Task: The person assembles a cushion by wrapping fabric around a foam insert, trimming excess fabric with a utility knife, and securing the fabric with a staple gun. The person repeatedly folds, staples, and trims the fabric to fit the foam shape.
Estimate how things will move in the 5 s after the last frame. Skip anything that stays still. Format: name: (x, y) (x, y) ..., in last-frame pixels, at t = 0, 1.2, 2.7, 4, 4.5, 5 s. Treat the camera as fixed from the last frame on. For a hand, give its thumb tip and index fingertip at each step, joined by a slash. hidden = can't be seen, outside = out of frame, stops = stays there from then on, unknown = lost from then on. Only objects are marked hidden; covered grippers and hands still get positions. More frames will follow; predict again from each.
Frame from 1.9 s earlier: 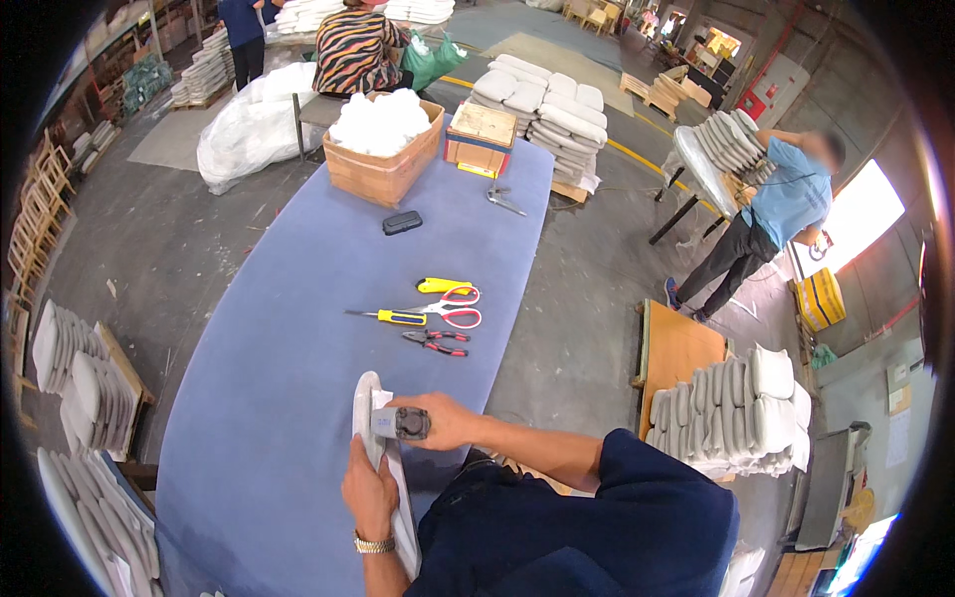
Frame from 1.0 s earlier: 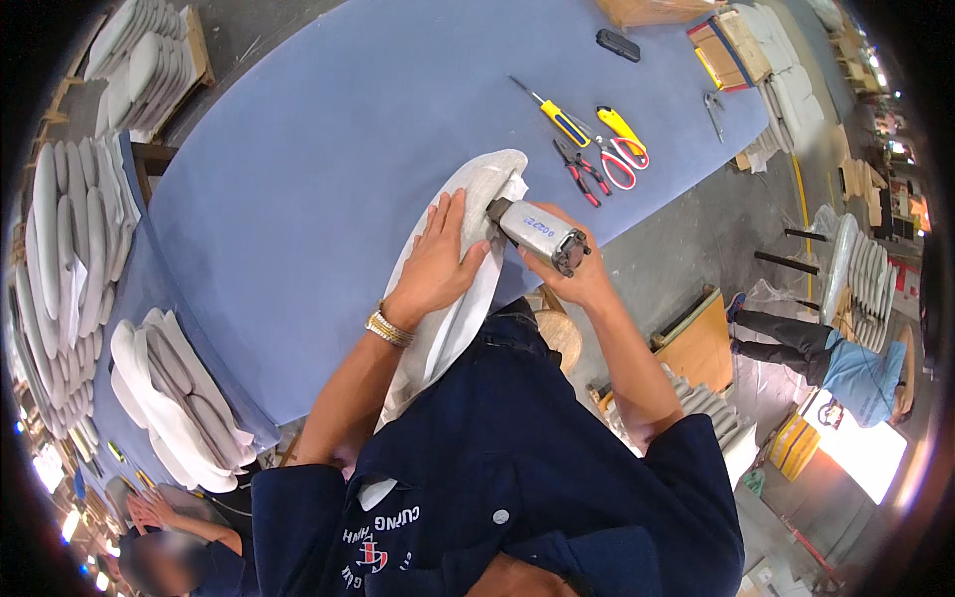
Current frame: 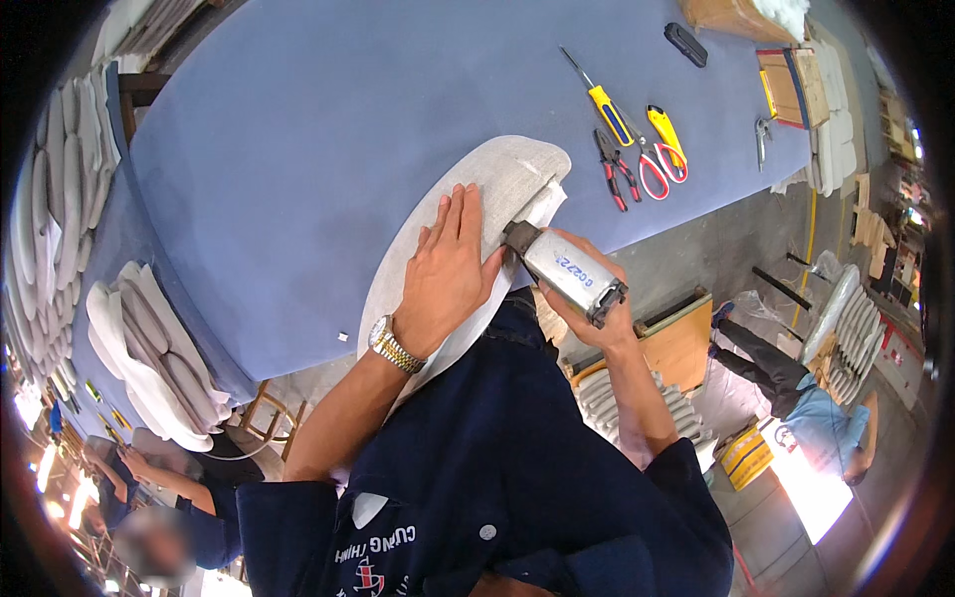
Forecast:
light gray fabric-covered cushion: (460, 246) (453, 265) (458, 252) stops
silver pneumatic staple gun: (567, 272) (548, 274) (539, 309) (531, 313) (526, 328) (517, 337)
left hand: (491, 254)/(468, 186) (452, 223)/(444, 179) (467, 280)/(451, 212) (456, 296)/(426, 233) (455, 300)/(429, 235) (453, 301)/(434, 235)
right hand: (545, 285)/(547, 235) (527, 285)/(535, 242) (521, 317)/(523, 269) (514, 322)/(512, 274) (507, 335)/(509, 286) (505, 342)/(502, 296)

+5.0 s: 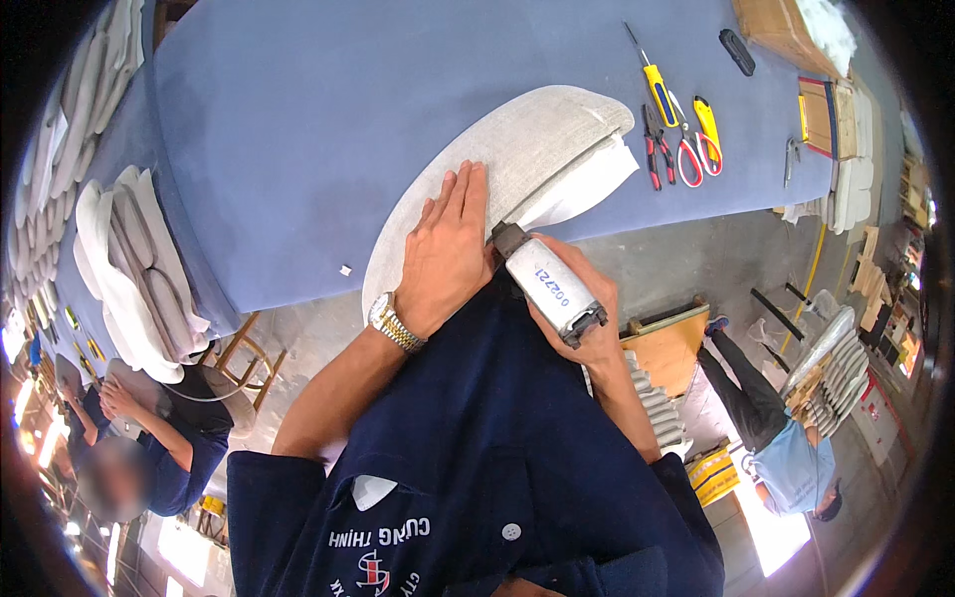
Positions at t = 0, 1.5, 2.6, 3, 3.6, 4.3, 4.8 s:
light gray fabric-covered cushion: (489, 185) (501, 167) (514, 181) (531, 159) (535, 141) stops
silver pneumatic staple gun: (549, 284) (606, 180) (606, 193) (607, 195) (601, 222) (591, 235) (585, 246)
left hand: (481, 239)/(476, 162) outside (542, 126)/(544, 94) (529, 167)/(507, 112) (522, 203)/(483, 134) (517, 213)/(491, 132) (514, 214)/(491, 130)
right hand: (534, 287)/(540, 236) (572, 195)/(588, 158) (572, 212)/(587, 175) (577, 212)/(586, 167) (579, 235)/(581, 179) (576, 246)/(576, 186) (564, 261)/(569, 198)

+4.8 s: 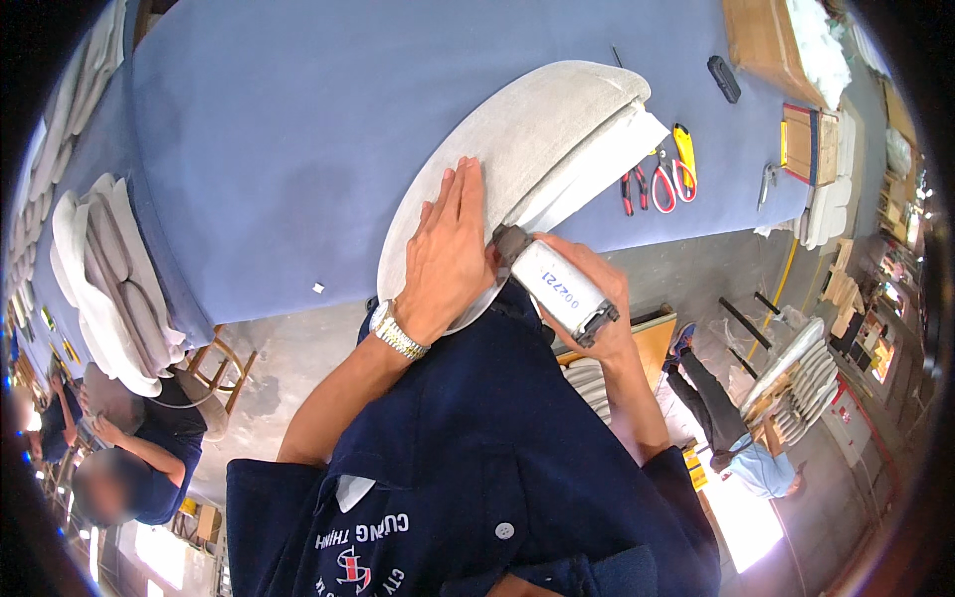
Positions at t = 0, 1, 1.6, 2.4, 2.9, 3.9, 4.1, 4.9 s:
light gray fabric-covered cushion: (510, 173) (493, 187) (496, 176) (498, 175) (499, 176) (498, 184) stops
silver pneumatic staple gun: (555, 285) (555, 259) (553, 272) (545, 280) (536, 292) (529, 299) (528, 296) (516, 317)
left hand: (487, 247)/(468, 163) (483, 234)/(463, 167) (484, 248)/(448, 177) (481, 252)/(457, 175) (478, 256)/(460, 175) (463, 277)/(429, 202) (462, 278)/(429, 202) (458, 284)/(432, 206)
right hand: (534, 299)/(542, 239) (531, 275)/(533, 221) (532, 282)/(534, 230) (527, 293)/(524, 241) (518, 306)/(516, 252) (511, 309)/(510, 259) (509, 307)/(505, 256) (500, 328)/(497, 274)

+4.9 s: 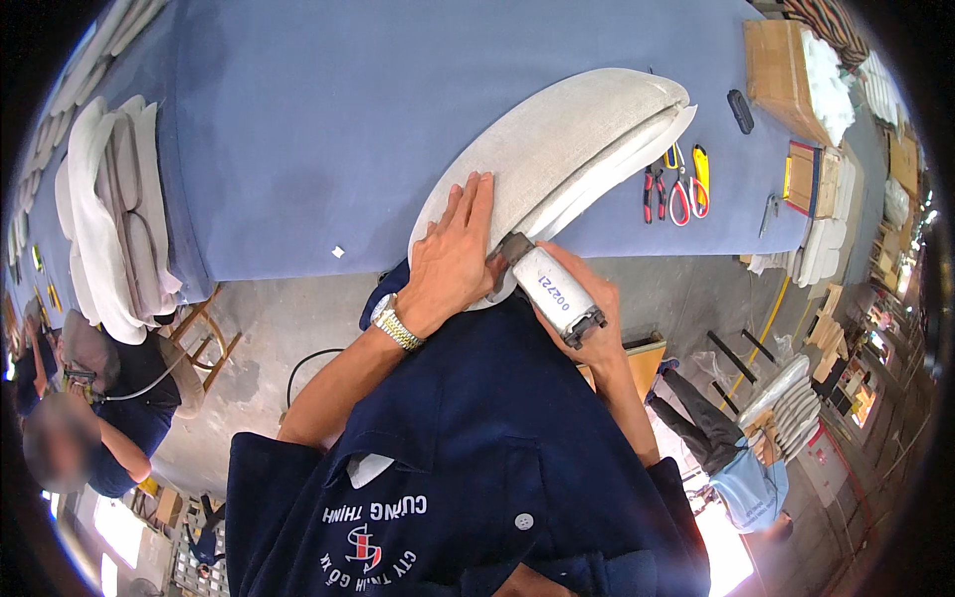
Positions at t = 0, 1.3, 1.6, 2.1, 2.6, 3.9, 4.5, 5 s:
light gray fabric-covered cushion: (545, 167) (541, 167) (539, 165) (540, 167) (528, 154) (534, 173) (528, 158) (530, 167)
silver pneumatic staple gun: (554, 290) (533, 291) (537, 293) (528, 310) (504, 275) (509, 311) (480, 297) (513, 315)
left hand: (492, 257)/(483, 174) (475, 259)/(451, 185) (476, 268)/(456, 193) (469, 273)/(455, 194) (447, 270)/(432, 179) (451, 276)/(442, 199) (442, 259)/(419, 185) (455, 253)/(423, 193)
right hand: (536, 301)/(541, 245) (513, 298)/(522, 248) (519, 303)/(520, 251) (515, 319)/(515, 266) (488, 286)/(487, 236) (494, 321)/(493, 270) (472, 305)/(468, 255) (508, 328)/(501, 276)

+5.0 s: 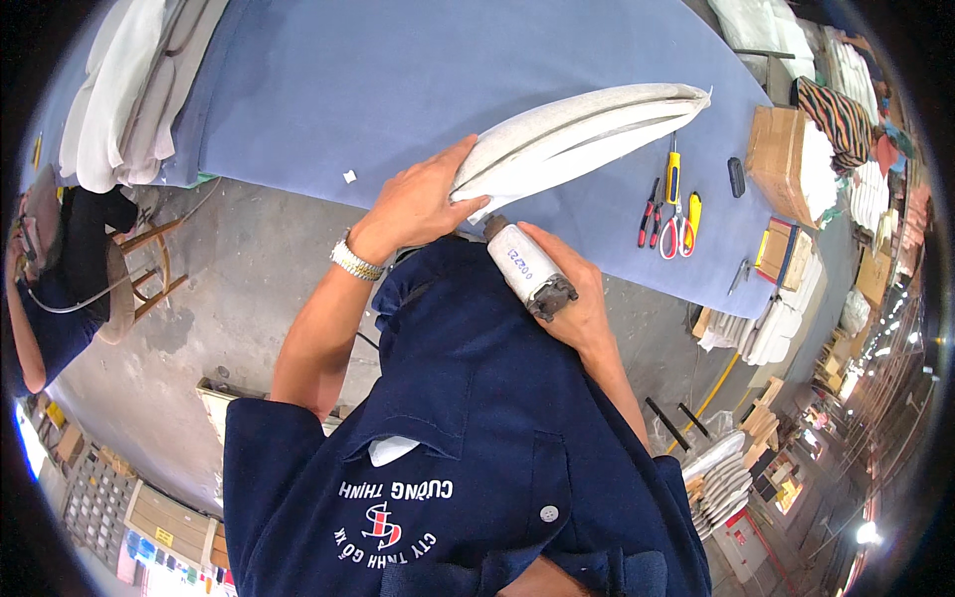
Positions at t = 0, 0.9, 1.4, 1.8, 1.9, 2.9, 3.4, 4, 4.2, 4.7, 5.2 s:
light gray fabric-covered cushion: (575, 140) (561, 180) (558, 190) (551, 185) (570, 183) (620, 144) (607, 154) (680, 91) (694, 202) (610, 263) (606, 243)
silver pneumatic staple gun: (528, 267) (710, 243) stops
left hand: (481, 199)/(466, 137) (484, 274)/(482, 218) (544, 245)/(516, 207) (538, 167)/(502, 126) (554, 182)/(522, 140) (584, 229)/(553, 187) (583, 247)/(567, 202) (548, 93)/(502, 38) (637, 138)/outside (498, 192)/(457, 164) (567, 218)/(564, 188)
right hand: (516, 284)/(525, 226) (718, 224)/(728, 217) unknown

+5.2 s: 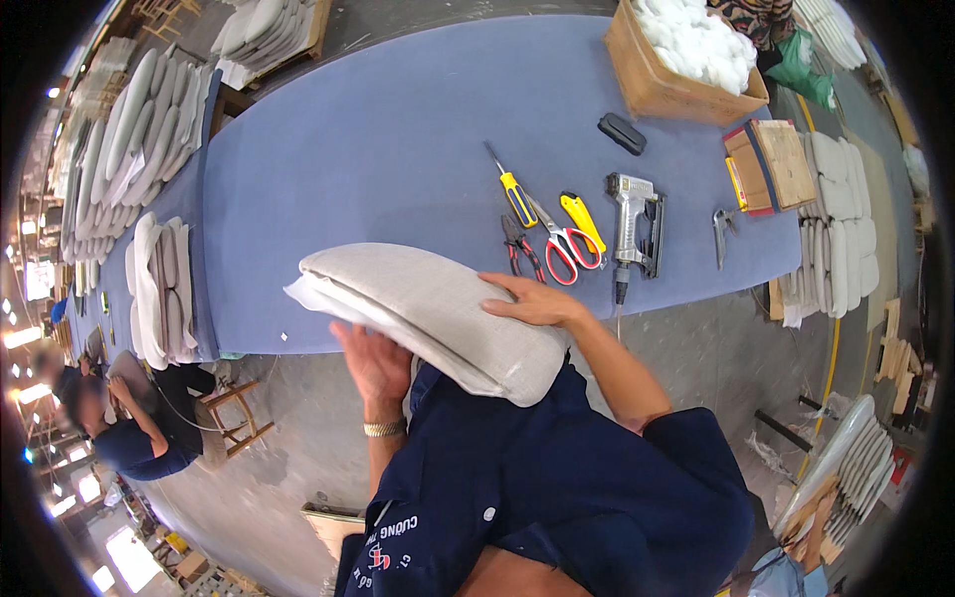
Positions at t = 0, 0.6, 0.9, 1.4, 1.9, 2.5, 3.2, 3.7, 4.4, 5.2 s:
light gray fabric-covered cushion: (433, 316) (378, 258) (386, 243) (380, 237) (381, 223) (374, 210) stops
yellow utility knife: (582, 222) (582, 222) (584, 218) (587, 196) (436, 64) (348, 128) (337, 146) (342, 149) (348, 155) (345, 135)
left hand: (338, 325)/(366, 294) (358, 274)/(348, 259) (356, 242)/(333, 225) (339, 160)/(333, 153) (336, 155)/(323, 160) (327, 154)/(330, 165) (327, 151)/(330, 162) (328, 152)/(331, 163) (328, 154)/(326, 169) (325, 141)/(317, 152)
right hand: (487, 297)/(480, 278) (498, 250)/(500, 228) (579, 211)/(595, 193) (574, 199)/(590, 184) (462, 43)/(443, 34) (344, 136)/(341, 123) (335, 152)/(328, 137) (340, 153)/(334, 140) (343, 162)/(340, 145) (337, 147)/(337, 133)

